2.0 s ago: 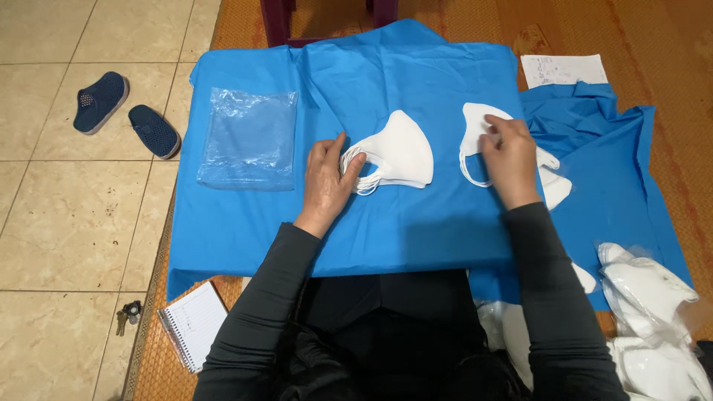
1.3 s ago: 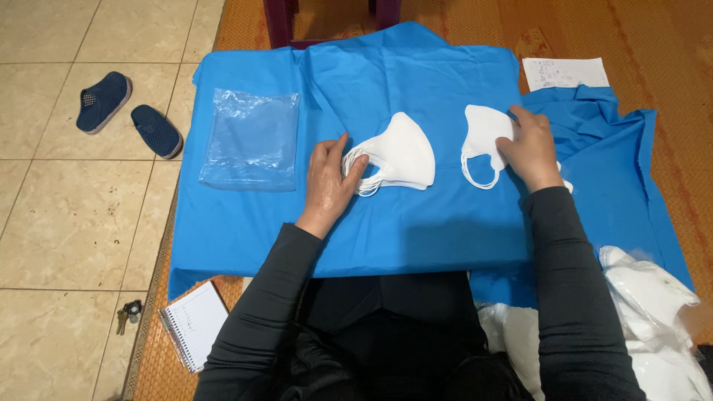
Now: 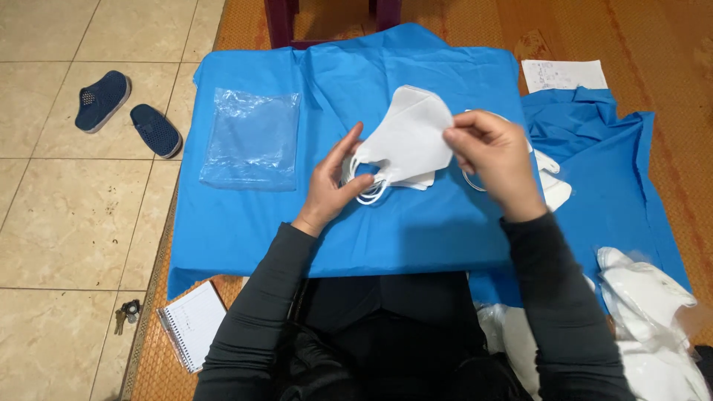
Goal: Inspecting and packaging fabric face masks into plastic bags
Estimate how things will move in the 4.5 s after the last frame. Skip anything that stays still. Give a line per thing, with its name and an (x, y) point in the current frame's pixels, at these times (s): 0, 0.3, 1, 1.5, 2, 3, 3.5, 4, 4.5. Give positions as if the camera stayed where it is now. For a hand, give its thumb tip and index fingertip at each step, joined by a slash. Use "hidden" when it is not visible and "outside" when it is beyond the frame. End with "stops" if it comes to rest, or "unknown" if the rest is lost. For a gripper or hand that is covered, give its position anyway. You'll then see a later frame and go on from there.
white fabric face mask: (410, 134) (405, 135) (402, 147) stops
left hand: (373, 179)/(358, 126) (355, 155)/(347, 125) (352, 156)/(353, 136) (361, 167)/(352, 139) (356, 171)/(354, 146) (370, 160)/(347, 137) stops
right hand: (450, 133)/(447, 125) (434, 143)/(437, 119) (433, 150)/(428, 136) (428, 154)/(418, 140) (429, 155)/(419, 145) (514, 146)/(532, 114) (511, 147)/(525, 115) (510, 148)/(521, 123) (513, 132)/(520, 134)

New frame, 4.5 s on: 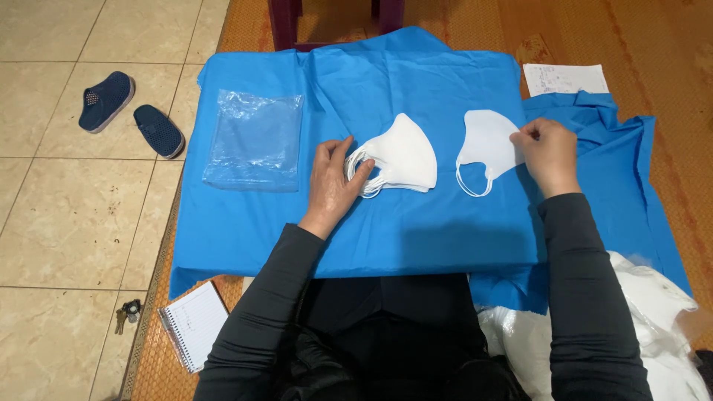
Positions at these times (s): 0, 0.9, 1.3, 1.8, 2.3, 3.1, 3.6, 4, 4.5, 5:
stack of white face masks: (402, 157) (402, 157) (402, 157) (402, 157) (410, 154) (440, 153) (439, 171) (446, 174) stops
white fabric face mask: (490, 141) (409, 142) (405, 148) (404, 151) (404, 151) hidden hidden hidden hidden hidden
left hand: (373, 162)/(351, 139) (362, 160)/(357, 130) (361, 160)/(359, 134) (365, 163)/(358, 137) (387, 142)/(362, 126) (409, 171)/(400, 147) (400, 196)/(393, 163) (405, 207)/(395, 166) (402, 202)/(397, 165) (403, 200)/(397, 169)
right hand: (515, 135)/(522, 137) (440, 152)/(447, 120) (435, 159)/(433, 137) (435, 160)/(436, 141) (422, 165)/(437, 135) (422, 180)/(456, 131) (420, 198)/(433, 153) (417, 205)/(444, 153) (417, 202)/(432, 152) (421, 206)/(452, 151)

